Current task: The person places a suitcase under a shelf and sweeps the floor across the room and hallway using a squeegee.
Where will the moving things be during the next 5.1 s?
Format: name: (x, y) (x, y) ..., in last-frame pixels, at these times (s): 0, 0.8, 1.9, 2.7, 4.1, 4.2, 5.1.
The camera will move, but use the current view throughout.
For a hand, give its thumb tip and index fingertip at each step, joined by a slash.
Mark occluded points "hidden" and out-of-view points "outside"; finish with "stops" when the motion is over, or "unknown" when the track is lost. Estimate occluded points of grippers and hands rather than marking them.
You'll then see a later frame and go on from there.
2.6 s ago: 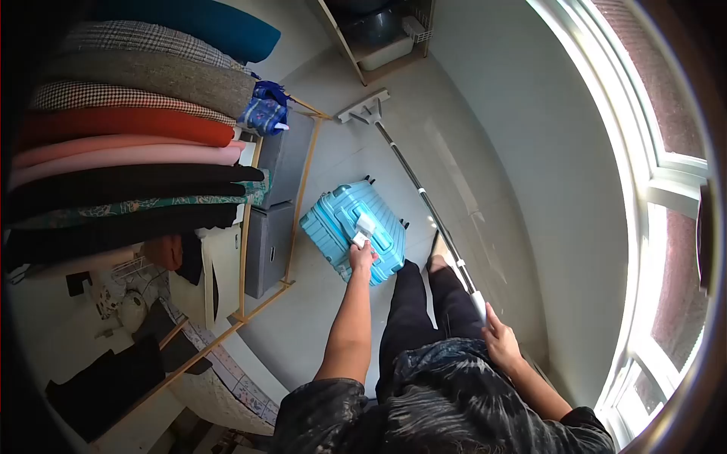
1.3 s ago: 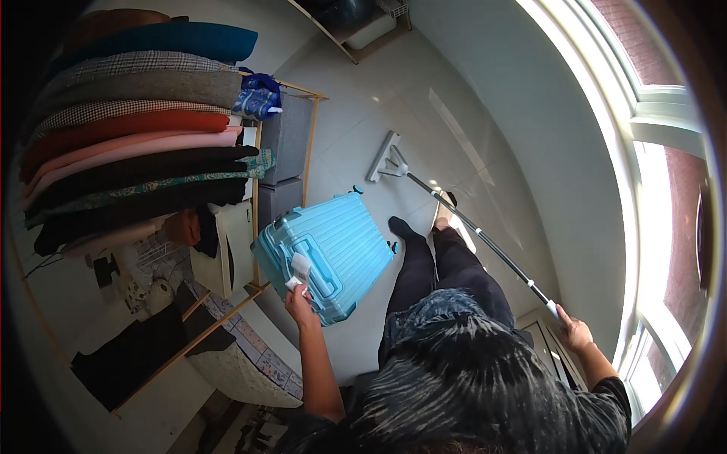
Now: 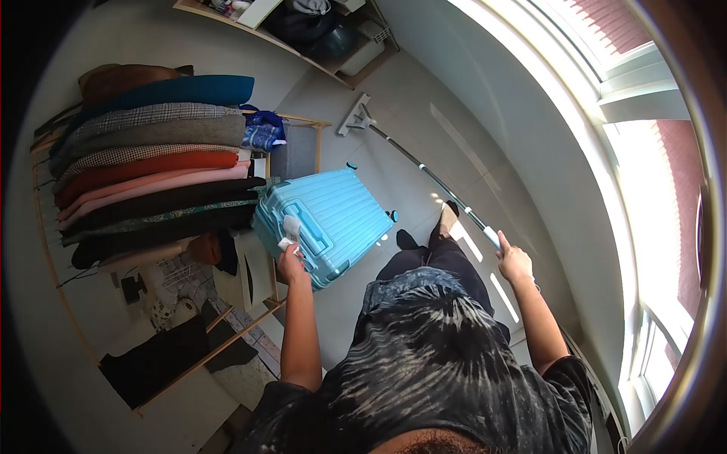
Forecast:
light blue suitcase: (324, 225) (327, 168) (325, 120) (301, 108) (307, 111) (307, 112) (317, 107)
long-handled floor squeegee: (423, 168) (422, 154) (425, 163) (425, 166) (426, 159) (427, 160) (402, 144)
left hand: (294, 243)/(295, 247) (292, 158)/(296, 164) (296, 93)/(299, 99) (280, 79)/(282, 85) (288, 73)/(289, 73) (288, 73)/(290, 73) (331, 207)/(328, 207)
right hand: (501, 254)/(503, 233) (501, 262)/(510, 243) (480, 319)/(495, 309) (470, 314)/(489, 306) (467, 305)/(489, 300) (468, 307)/(488, 303) (470, 218)/(483, 221)

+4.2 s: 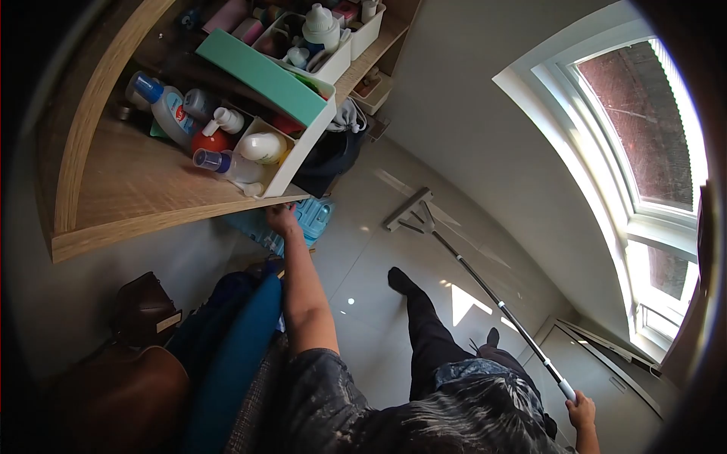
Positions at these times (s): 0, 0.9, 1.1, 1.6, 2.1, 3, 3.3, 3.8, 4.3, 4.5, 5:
long-handled floor squeegee: (485, 286) (484, 299) (484, 298) (543, 328) (516, 319) (501, 356) (484, 371) (511, 366) (471, 384) (508, 368) (483, 385)
left hand: (279, 200)/(277, 197) (399, 353)/(389, 350) (420, 373)/(410, 368) (473, 399)/(465, 396) (477, 415)/(469, 412) (456, 436)/(451, 433) (460, 439)/(454, 435) (457, 431)/(453, 427) (455, 435)/(451, 432) stops
right hand: (568, 404)/(575, 396) (552, 349)/(557, 345) (541, 331)/(545, 327) (581, 363)/(583, 360) (540, 335)/(540, 318) (535, 374)/(535, 362) (519, 379)/(518, 367) (567, 386)/(565, 377) (526, 385)/(522, 376) (572, 379)/(570, 371) (544, 384)/(539, 376)

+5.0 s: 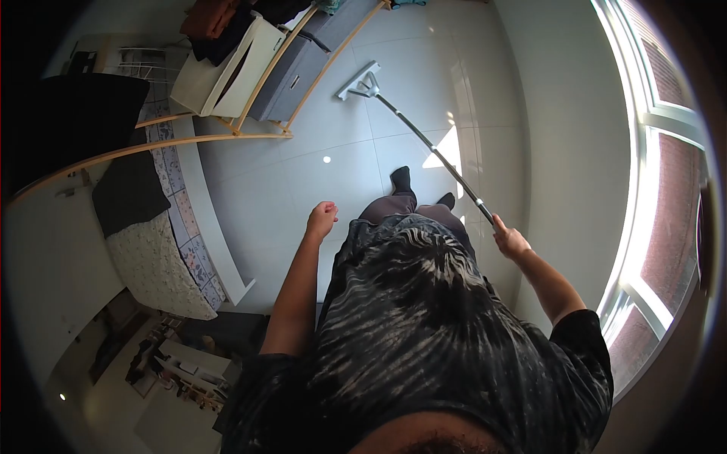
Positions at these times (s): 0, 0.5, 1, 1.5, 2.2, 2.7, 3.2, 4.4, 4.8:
long-handled floor squeegee: (433, 149) (436, 151) (518, 238) (528, 99) (539, 185) (557, 66) (552, 207) (531, 246) (515, 183)
left hand: (336, 207)/(333, 205) (359, 245)/(355, 242) (432, 218)/(425, 213) (401, 210)/(394, 205) (457, 121)/(450, 119) (435, 194)/(427, 190) (495, 194)/(486, 188) (457, 228)/(448, 219) (403, 272)/(394, 265)
right hand: (496, 237)/(497, 214) (498, 215)/(500, 202) (535, 344)/(539, 352) (536, 161)/(539, 159) (552, 302)/(559, 289) (570, 123)/(571, 124) (563, 317)/(568, 307) (550, 327)/(555, 320) (527, 264)/(532, 263)

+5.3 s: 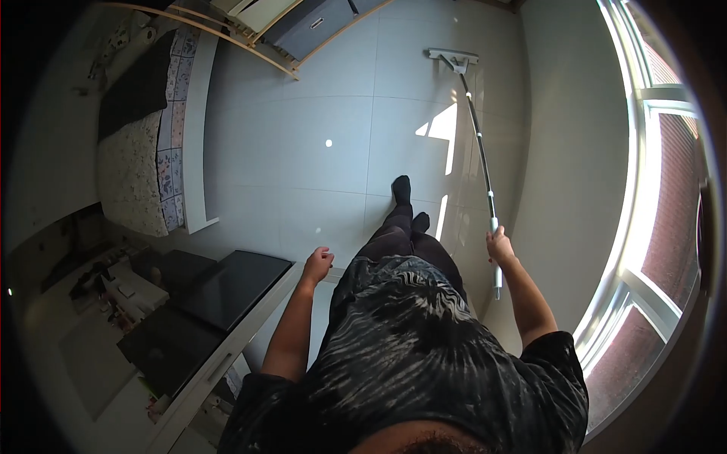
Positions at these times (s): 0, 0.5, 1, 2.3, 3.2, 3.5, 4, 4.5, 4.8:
long-handled floor squeegee: (482, 153) (453, 234) (386, 145) (371, 101) (389, 113) (417, 203) (458, 101) (470, 190) (399, 254)
left hand: (332, 255)/(327, 249) (324, 265)/(320, 261) (286, 229)/(285, 223) (256, 229)/(256, 226) (261, 204)/(263, 200) (262, 205)/(263, 202) (280, 181)/(281, 176) (275, 166)/(277, 161) (257, 141)/(259, 138)
right hand: (488, 232)/(496, 233) (479, 338)/(489, 337) (407, 238)/(418, 237) (391, 185)/(402, 177) (404, 210)/(418, 200) (411, 331)/(420, 331) (457, 188)/(466, 176) (427, 288)/(440, 285) (332, 310)/(345, 313)

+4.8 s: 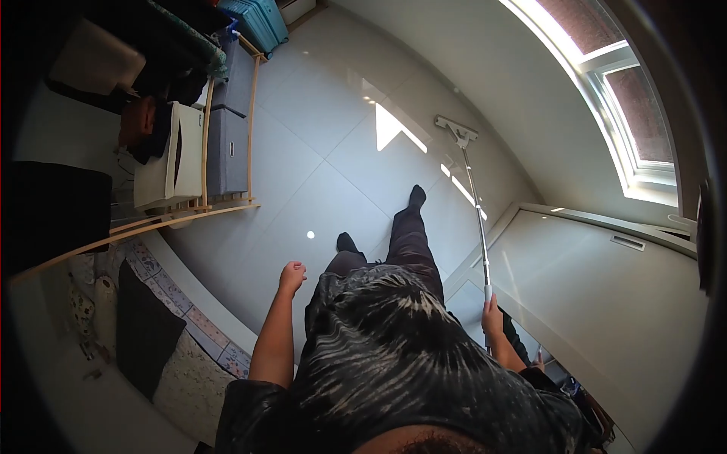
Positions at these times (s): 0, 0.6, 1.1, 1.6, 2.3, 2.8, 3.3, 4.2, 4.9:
long-handled floor squeegee: (479, 221) (484, 224) (408, 309) (382, 333) (385, 330) (387, 330) (391, 247) (313, 279) (296, 311)
left hand: (305, 266)/(301, 263) (273, 296)/(269, 290) (294, 274)/(292, 265) (287, 286)/(286, 277) (283, 303)/(282, 294) (295, 309)/(295, 299) (241, 323)/(237, 315) (221, 299)/(220, 295) (241, 342)/(240, 337)
right hand: (487, 303)/(494, 295) (481, 292)/(480, 294) (367, 381)/(375, 378) (337, 397)/(346, 397) (337, 392)/(348, 385) (342, 404)/(356, 397) (375, 290)/(387, 270) (317, 370)/(324, 356) (323, 387)/(327, 371)

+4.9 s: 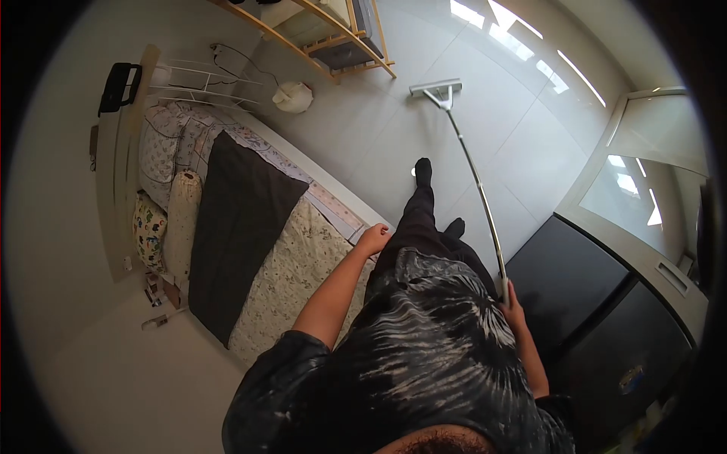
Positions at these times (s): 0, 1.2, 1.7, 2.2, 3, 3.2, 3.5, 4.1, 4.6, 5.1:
long-handled floor squeegee: (477, 184) (459, 223) (345, 161) (419, 198) (314, 153) (354, 165) (471, 228) (427, 178) (487, 291) (500, 226)
left hand: (388, 232)/(384, 227) (360, 262)/(360, 260) (351, 251)/(351, 249) (343, 257)/(344, 256) (343, 285)/(342, 282) (341, 262)/(341, 259) (348, 243)/(349, 241) (349, 233)/(348, 228) (404, 241)/(399, 233) (427, 238)/(424, 229)
right hand: (502, 298)/(511, 274) (545, 323)/(546, 312) (439, 211)/(439, 201) (528, 266)/(530, 252) (379, 179)/(388, 175) (443, 209)/(454, 207) (541, 342)/(550, 343) (473, 265)/(482, 267) (480, 388)/(485, 391) (506, 327)/(506, 333)

